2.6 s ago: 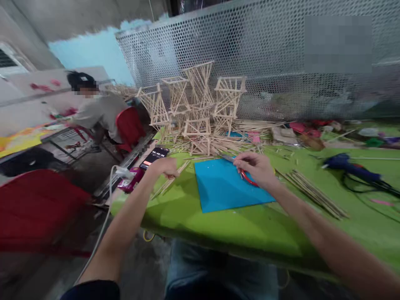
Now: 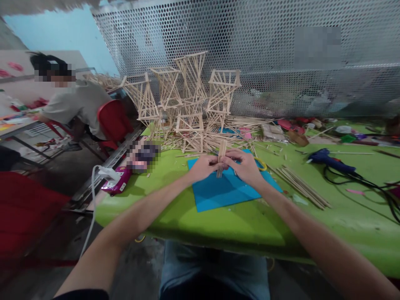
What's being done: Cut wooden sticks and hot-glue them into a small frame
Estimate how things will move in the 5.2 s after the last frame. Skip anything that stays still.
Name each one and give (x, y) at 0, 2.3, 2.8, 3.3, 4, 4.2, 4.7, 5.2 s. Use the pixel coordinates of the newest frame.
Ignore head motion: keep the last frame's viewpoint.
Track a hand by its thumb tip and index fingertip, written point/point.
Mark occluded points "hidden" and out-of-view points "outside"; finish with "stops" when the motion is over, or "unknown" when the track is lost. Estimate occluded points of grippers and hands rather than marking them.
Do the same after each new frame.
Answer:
red and yellow handled scissors: (251, 165) (243, 163) (265, 140) (234, 156) (233, 161) (232, 162) stops
small bunch of wooden sticks: (221, 158) (209, 167) stops
thin wooden stick: hidden hidden hidden (211, 142) (209, 149) (209, 149) (211, 147) (211, 151)
left hand: (227, 165)/(226, 168) (203, 164)/(203, 166) (208, 154)/(209, 155) (209, 148)/(211, 151) (209, 153)/(212, 157) (210, 153)/(213, 160) (212, 150)/(214, 154) (213, 151)/(214, 155)
right hand: (222, 157)/(221, 160) (250, 169)/(252, 164) (256, 148)/(262, 147) (227, 166)/(232, 165) unknown

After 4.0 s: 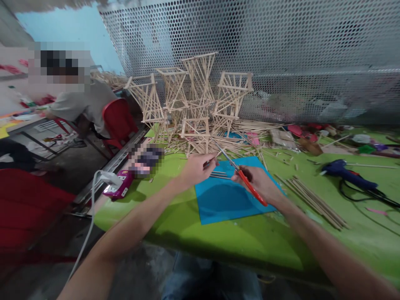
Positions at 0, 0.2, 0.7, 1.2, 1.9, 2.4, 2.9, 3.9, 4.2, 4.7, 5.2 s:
thin wooden stick: (216, 157) (216, 157) (218, 155) (218, 159) (219, 159) (220, 157) (221, 156) (217, 159) (218, 159) (215, 168) (219, 170)
left hand: (215, 161)/(218, 165) (216, 161)/(219, 168) (219, 158)/(220, 161) (220, 159)/(220, 163) (221, 162)/(222, 163) (221, 160)/(223, 160) (223, 160)/(224, 158) (223, 158)/(226, 164) (224, 160)/(224, 164) (224, 167)/(224, 171) (225, 171)/(228, 171)

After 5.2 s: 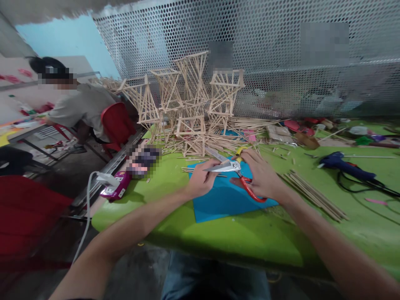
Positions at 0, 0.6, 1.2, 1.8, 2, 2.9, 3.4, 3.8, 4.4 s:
red and yellow handled scissors: (238, 167) (236, 168) (238, 170) (237, 172) (235, 171) (239, 171) (242, 165) (251, 156) (254, 166)
thin wooden stick: (215, 167) (216, 166) (213, 167) (215, 158) (215, 159) (216, 159) (213, 163) (212, 156) (217, 162)
left hand: (220, 167)/(223, 167) (219, 168)/(223, 167) (218, 169)/(218, 175) (215, 161)/(219, 163) (216, 161)/(220, 165) (216, 161)/(220, 163) (212, 165)/(220, 160) (214, 158)/(217, 154) (218, 162)/(221, 159)
right hand: (232, 178)/(235, 161) (228, 184)/(232, 164) (237, 178)/(247, 177) (230, 177)/(242, 182) (231, 180)/(235, 183) (233, 181)/(236, 183) (238, 172)/(245, 164) (243, 161)/(252, 161) (253, 177)/(257, 161)

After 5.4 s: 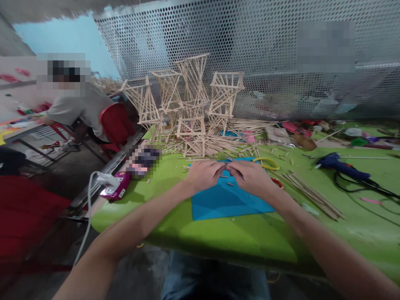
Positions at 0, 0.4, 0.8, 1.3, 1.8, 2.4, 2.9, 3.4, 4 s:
red and yellow handled scissors: (259, 167) (259, 167) (259, 167) (259, 167) (252, 168) (249, 167) (250, 153) (241, 157) (242, 165)
thin wooden stick: (225, 166) (225, 168) (222, 168) (217, 161) (212, 156) (205, 163) (204, 153) (209, 154) (209, 155)
left hand: (224, 169)/(224, 167) (223, 170)/(225, 169) (223, 173)/(226, 171) (218, 160)/(223, 161) (214, 154)/(219, 156) (207, 148)/(212, 148) (207, 147)/(212, 149) (211, 151)/(215, 152) (212, 153)/(214, 156)
right hand: (230, 169)/(227, 171) (229, 169)/(229, 177) (235, 166)/(232, 169) (255, 174)/(256, 163) (256, 175)/(256, 161) (260, 174)/(261, 171) (253, 161)/(254, 161) (237, 162)/(247, 162) (234, 174)/(240, 169)

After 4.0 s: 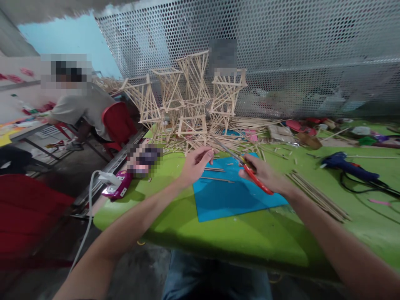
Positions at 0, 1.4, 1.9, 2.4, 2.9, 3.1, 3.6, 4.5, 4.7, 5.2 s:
thin wooden stick: (211, 154) (215, 157) (211, 160) (212, 163) (212, 163) (212, 163) (213, 162) (214, 165) (214, 165) (214, 159)
left hand: (213, 152)/(216, 155) (217, 157)/(221, 161) (215, 160)/(217, 159) (216, 163)/(218, 163) (217, 164)/(220, 165) (217, 164)/(220, 165) (217, 164)/(221, 162) (217, 166)/(222, 167) (217, 165)/(221, 166) (218, 161)/(221, 161)
right hand: (236, 174)/(242, 169) (234, 169)/(248, 172) (235, 174)/(240, 164) (236, 174)/(241, 160) (235, 175)/(241, 162) (238, 172)/(243, 164) (237, 173)/(243, 158) (237, 175)/(241, 160) (238, 174)/(242, 160) (241, 165)/(250, 166)

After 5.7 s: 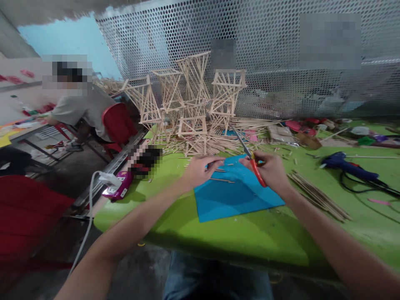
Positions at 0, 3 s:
red and yellow handled scissors: (252, 160) (229, 176)
thin wooden stick: (217, 161) (208, 162)
left hand: (222, 163)/(226, 161) (212, 163)/(212, 164)
right hand: (241, 162)/(248, 164) (237, 180)/(232, 178)

